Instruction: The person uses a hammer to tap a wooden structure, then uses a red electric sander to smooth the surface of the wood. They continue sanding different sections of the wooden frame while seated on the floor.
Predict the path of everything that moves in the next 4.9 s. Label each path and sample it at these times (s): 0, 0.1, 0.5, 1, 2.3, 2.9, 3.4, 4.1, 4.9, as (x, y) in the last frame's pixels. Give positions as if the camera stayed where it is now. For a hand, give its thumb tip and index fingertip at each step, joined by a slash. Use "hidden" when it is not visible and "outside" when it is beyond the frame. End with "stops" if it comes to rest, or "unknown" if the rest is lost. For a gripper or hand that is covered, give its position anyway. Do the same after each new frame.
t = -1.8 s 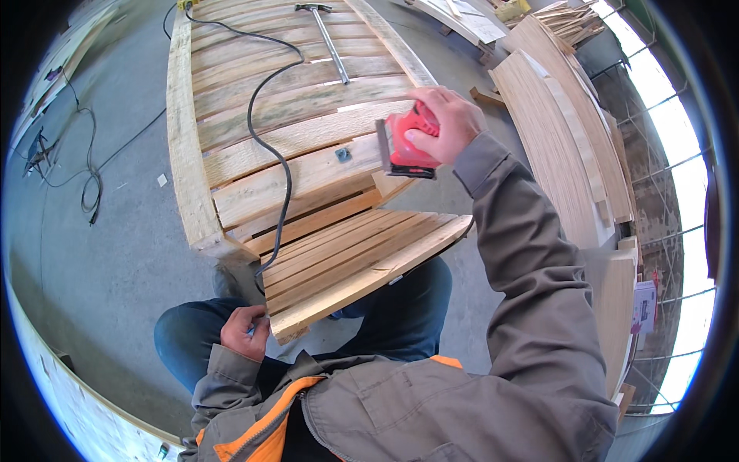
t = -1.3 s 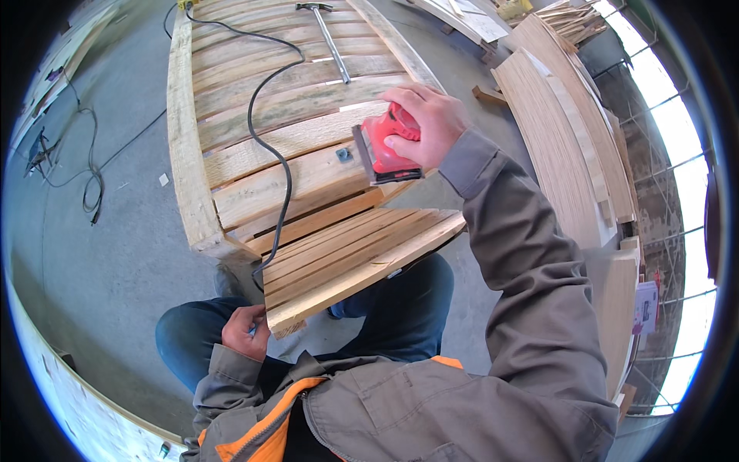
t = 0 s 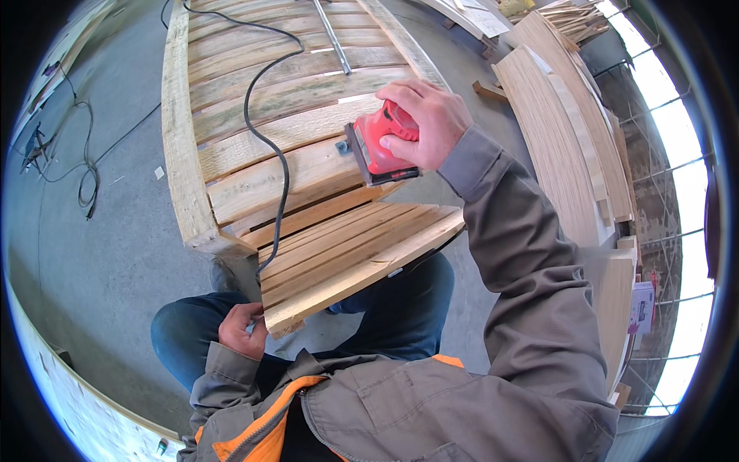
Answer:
red electric sander: (382, 143) (382, 140) (377, 125) (402, 146) (392, 135) (414, 119) (423, 129) (446, 118) (473, 120)
right hand: (389, 135)/(383, 94) (389, 131)/(381, 90) (381, 112)/(375, 75) (412, 137)/(409, 98) (399, 125)/(399, 86) (416, 108)/(418, 75) (423, 116)/(428, 85) (447, 97)/(460, 79) (478, 96)/(489, 88)

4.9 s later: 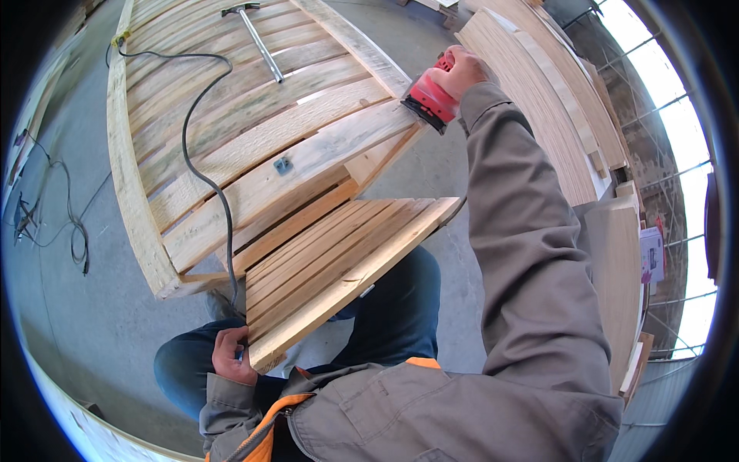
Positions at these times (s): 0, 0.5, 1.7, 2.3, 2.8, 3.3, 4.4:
red electric sander: (432, 96) (405, 105) (313, 160) (233, 216) (212, 222) (197, 225) (197, 230)
black power cord: (218, 191) (222, 192) (84, 346) (78, 311) stops
left hand: (265, 349)/(244, 332) (243, 343)/(240, 329) (114, 356)/(112, 340) (142, 322)/(132, 310) (144, 337)/(119, 317) (222, 383)/(210, 376) (214, 375)/(200, 365)
right hand: (431, 69)/(443, 57) (402, 78)/(415, 59) (317, 136)/(321, 72) (222, 202)/(209, 152) (201, 210)/(180, 161) (177, 213)/(164, 170) (190, 218)/(166, 175)

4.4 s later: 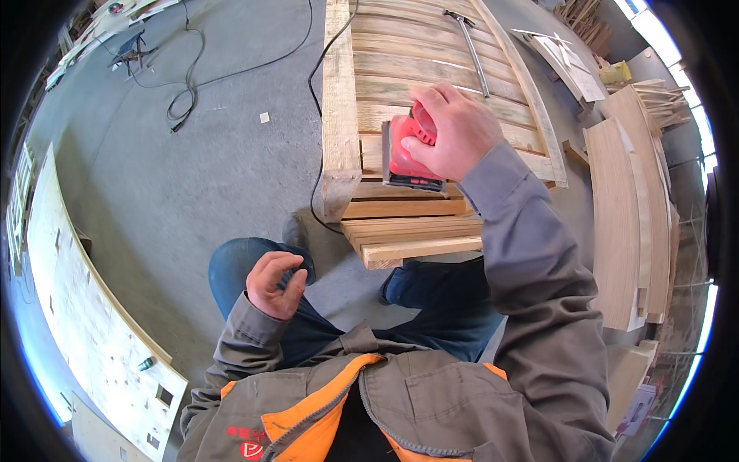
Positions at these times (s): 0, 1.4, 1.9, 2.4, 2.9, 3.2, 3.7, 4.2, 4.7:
red electric sander: (411, 149) (409, 144) (423, 146) (420, 153) (388, 147) (421, 149) stops
left hand: (301, 275)/(298, 258) (304, 174)/(330, 149) (279, 177)/(281, 156) (283, 223)/(283, 212) (280, 226)/(280, 215) (280, 225)/(279, 212) (342, 173)/(346, 151) (346, 164)/(350, 153) (349, 154)/(347, 150)
right hand: (412, 137)/(417, 96) (411, 135)/(421, 101) (425, 131)/(436, 105) (423, 140)/(431, 104) (391, 136)/(396, 94) (424, 137)/(432, 96) (421, 134)/(434, 110) (418, 133)/(430, 101) (420, 133)/(429, 99)

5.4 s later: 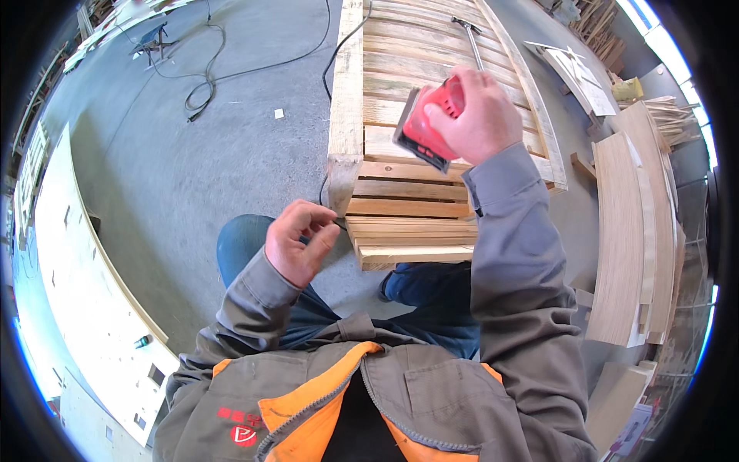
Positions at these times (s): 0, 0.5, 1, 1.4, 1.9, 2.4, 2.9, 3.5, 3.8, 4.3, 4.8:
red electric sander: (430, 124) (373, 86) (251, 182) (215, 206) (177, 203) (166, 211) stops
steel claw hammer: (476, 49) (476, 49) (476, 49) (476, 49) (476, 49) (475, 52) (486, 43) (549, 101) (416, 124) (428, 134) (424, 130)
left hand: (333, 230)/(332, 216) (380, 264)/(362, 193) (283, 218)/(298, 184) (242, 226)/(254, 181) (196, 225)/(195, 184) (173, 233)/(178, 198) (174, 226)/(179, 193) (177, 221)/(185, 186) (176, 220)/(186, 186) (171, 224)/(182, 187) (171, 224)/(182, 188)
right hand: (432, 105)/(454, 73) (445, 58)/(439, 63) (311, 160)/(311, 151) (236, 195)/(265, 167) (453, 78)/(479, 62) (478, 84)/(488, 79) (500, 65)/(502, 72) (535, 98)/(526, 94) (442, 161)/(451, 166) (452, 168)/(463, 168) (455, 158)/(466, 159)

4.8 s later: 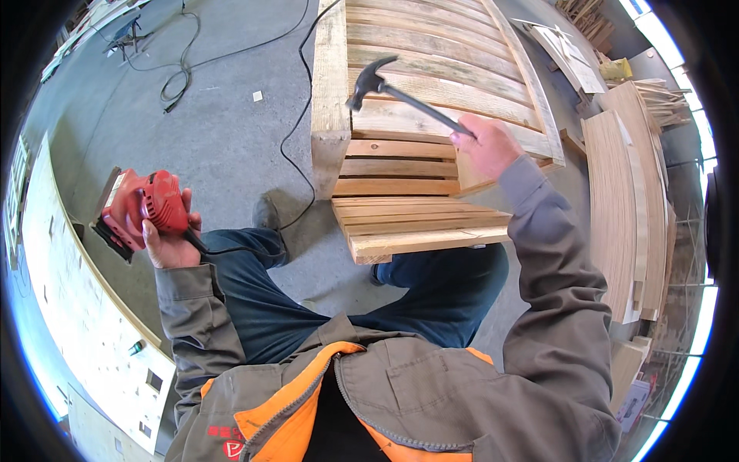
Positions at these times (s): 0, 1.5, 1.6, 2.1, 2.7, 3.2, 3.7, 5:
steel claw hammer: (417, 104) (424, 120) (430, 130) (409, 160) (400, 159) (399, 152) (400, 159) (401, 97)
right hand: (451, 134)/(463, 135) (451, 179)/(441, 150) (447, 188)/(440, 154) (425, 208)/(419, 174) (419, 216)/(418, 177) (414, 217)/(414, 178) (415, 218)/(418, 178) (464, 128)/(431, 96)

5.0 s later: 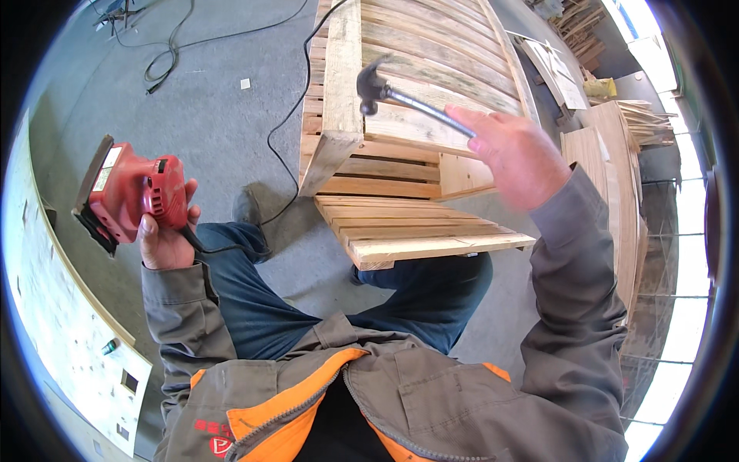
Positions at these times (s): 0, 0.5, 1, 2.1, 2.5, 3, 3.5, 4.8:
red electric sander: (131, 192) (132, 193) (131, 192) (135, 190) (137, 190) (139, 188) (142, 187) (151, 186)
steel claw hammer: (424, 107) (415, 116) (414, 108) (426, 93) (412, 127) (417, 117) (426, 86) (465, 107)
left hand: (145, 221)/(148, 169) (145, 223)/(145, 168) (148, 224)/(146, 168) (154, 223)/(149, 166) (157, 221)/(153, 166) (160, 220)/(156, 164) (165, 220)/(157, 163) (171, 215)/(170, 164)
right hand: (477, 144)/(451, 111) (478, 137)/(448, 107) (476, 138)/(447, 106) (478, 141)/(450, 108) (473, 146)/(445, 116) (474, 142)/(443, 110) (478, 136)/(450, 100) (473, 146)/(478, 143)

